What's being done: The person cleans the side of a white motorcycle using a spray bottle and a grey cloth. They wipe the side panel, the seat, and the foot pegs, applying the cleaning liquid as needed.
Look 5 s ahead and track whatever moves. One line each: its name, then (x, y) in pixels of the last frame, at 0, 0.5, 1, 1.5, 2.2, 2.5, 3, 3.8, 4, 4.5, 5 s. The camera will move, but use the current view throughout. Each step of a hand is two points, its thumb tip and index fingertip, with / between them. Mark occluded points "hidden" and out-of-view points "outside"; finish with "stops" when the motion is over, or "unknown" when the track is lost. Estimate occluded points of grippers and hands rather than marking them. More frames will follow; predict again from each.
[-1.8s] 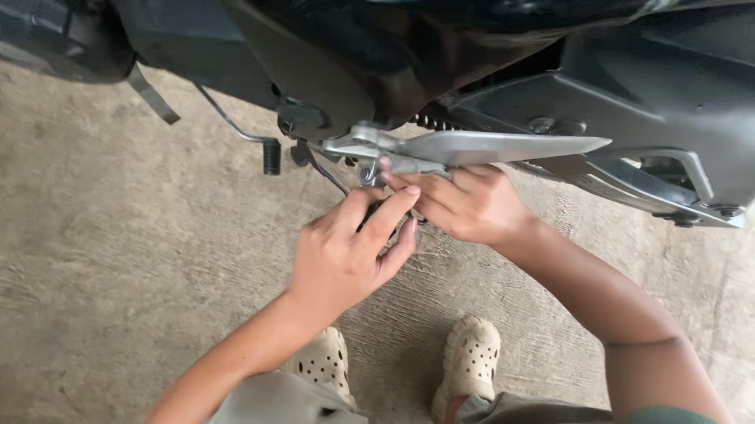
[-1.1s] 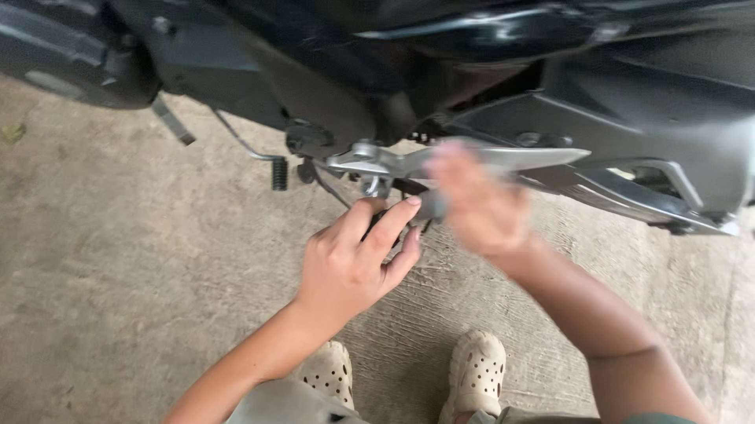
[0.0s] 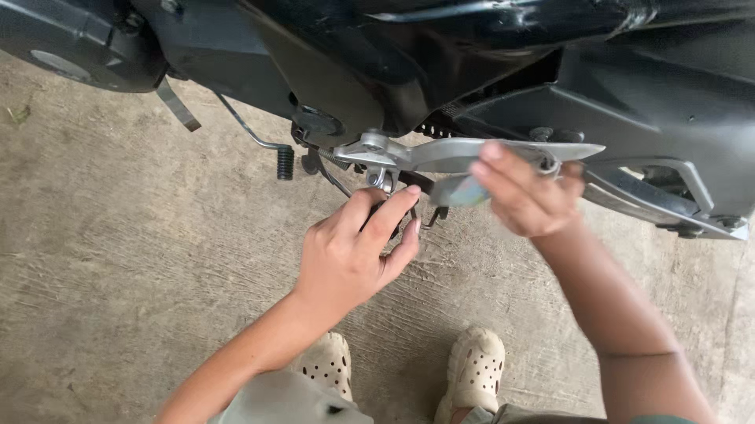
grey cloth: (495, 174) (439, 173) (429, 160) (455, 177) (429, 152) (521, 191) (478, 179) (455, 187) (439, 181) (408, 146) (414, 143)
small black spray bottle: (385, 221) (388, 224) (385, 223) (376, 227) (381, 224) (372, 230) (363, 219) (355, 203) (353, 201) (357, 207) (358, 210)
left hand: (412, 223)/(410, 186) (413, 228)/(413, 191) (416, 230)/(416, 193) (408, 228)/(405, 192) (411, 229)/(408, 192) (398, 223)/(387, 185) (382, 212)/(363, 173) (381, 203)/(376, 166) (379, 200)/(375, 164) (386, 207)/(384, 172) (388, 210)/(384, 177)
right hand: (456, 173)/(454, 155) (434, 176)/(427, 162) (430, 180)/(409, 155) (473, 160)/(463, 132) (426, 180)/(403, 174) (486, 193)/(508, 175) (476, 191)/(497, 160) (454, 180)/(467, 172) (440, 184)/(444, 169) (412, 155)/(404, 133) (425, 156)/(430, 144)

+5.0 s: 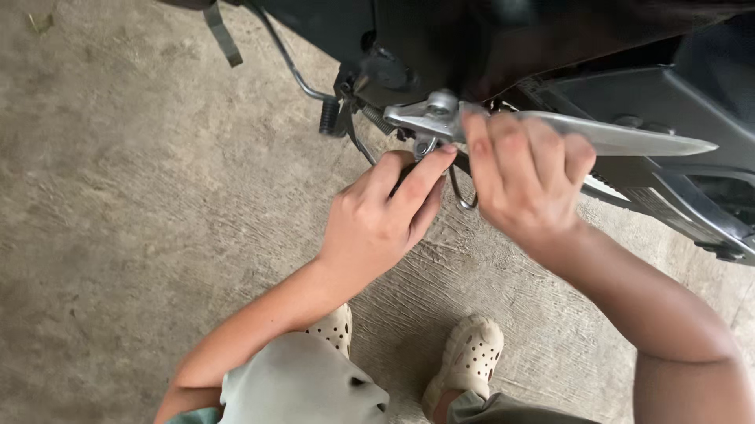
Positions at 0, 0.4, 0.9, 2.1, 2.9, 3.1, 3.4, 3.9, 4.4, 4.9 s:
grey cloth: (470, 115) hidden hidden hidden (462, 199) (451, 203) (459, 184) (419, 96) (522, 162) (435, 130)
small black spray bottle: (406, 180) (408, 193) (397, 185) (400, 189) (403, 195) (404, 212) (408, 232) (436, 162) (598, 219) (572, 204)
left hand: (433, 185)/(443, 147) (425, 189)/(430, 152) (415, 180)/(408, 142) (416, 184)/(410, 142) (410, 192)/(404, 152) (425, 224)/(413, 174) (437, 253)/(427, 198) (455, 194)/(436, 126) (490, 192)/(520, 152) (481, 141)/(511, 132)
right hand: (479, 131)/(486, 118) (460, 135)/(462, 111) (459, 148)/(449, 117) (460, 142)/(454, 116) (455, 191)/(475, 177) (451, 194)/(472, 182) (455, 203)/(477, 180) (429, 252)/(460, 155) (537, 233)/(610, 183) (526, 207)/(588, 174)

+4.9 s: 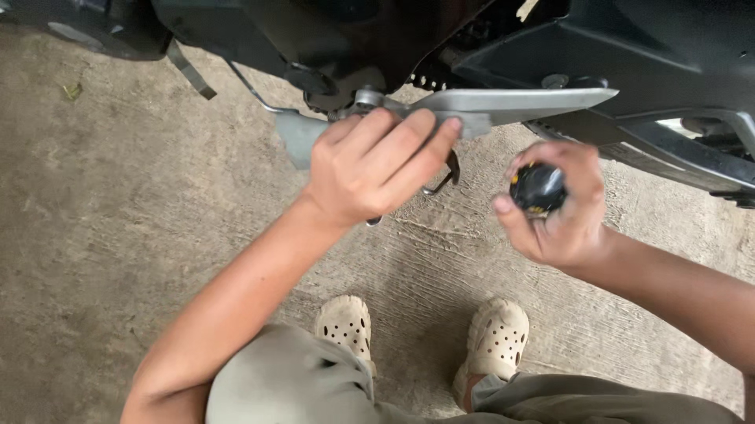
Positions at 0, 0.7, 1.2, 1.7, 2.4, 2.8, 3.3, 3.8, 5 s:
grey cloth: (372, 132) (355, 132) (381, 114) (417, 122) (422, 125) (444, 119) (448, 115) (434, 124) (471, 122)
small black spray bottle: (538, 188) (553, 168) (552, 168) (544, 178) (547, 175) (565, 176) (564, 171) (548, 174) (557, 180)
left hand: (424, 136)/(443, 124) (414, 137)/(422, 126) (413, 122)/(416, 105) (424, 130)/(426, 112) (433, 138)/(452, 118) (462, 136)/(503, 112) (475, 126)/(513, 105) (450, 145)/(490, 113) (497, 139)/(540, 114)
right hand: (496, 197)/(544, 155) (512, 178)/(590, 142) (510, 180)/(596, 157) (503, 190)/(576, 165) (504, 187)/(579, 159) (519, 185)/(608, 159) (517, 177)/(611, 154) (503, 184)/(590, 152) (510, 190)/(591, 163)

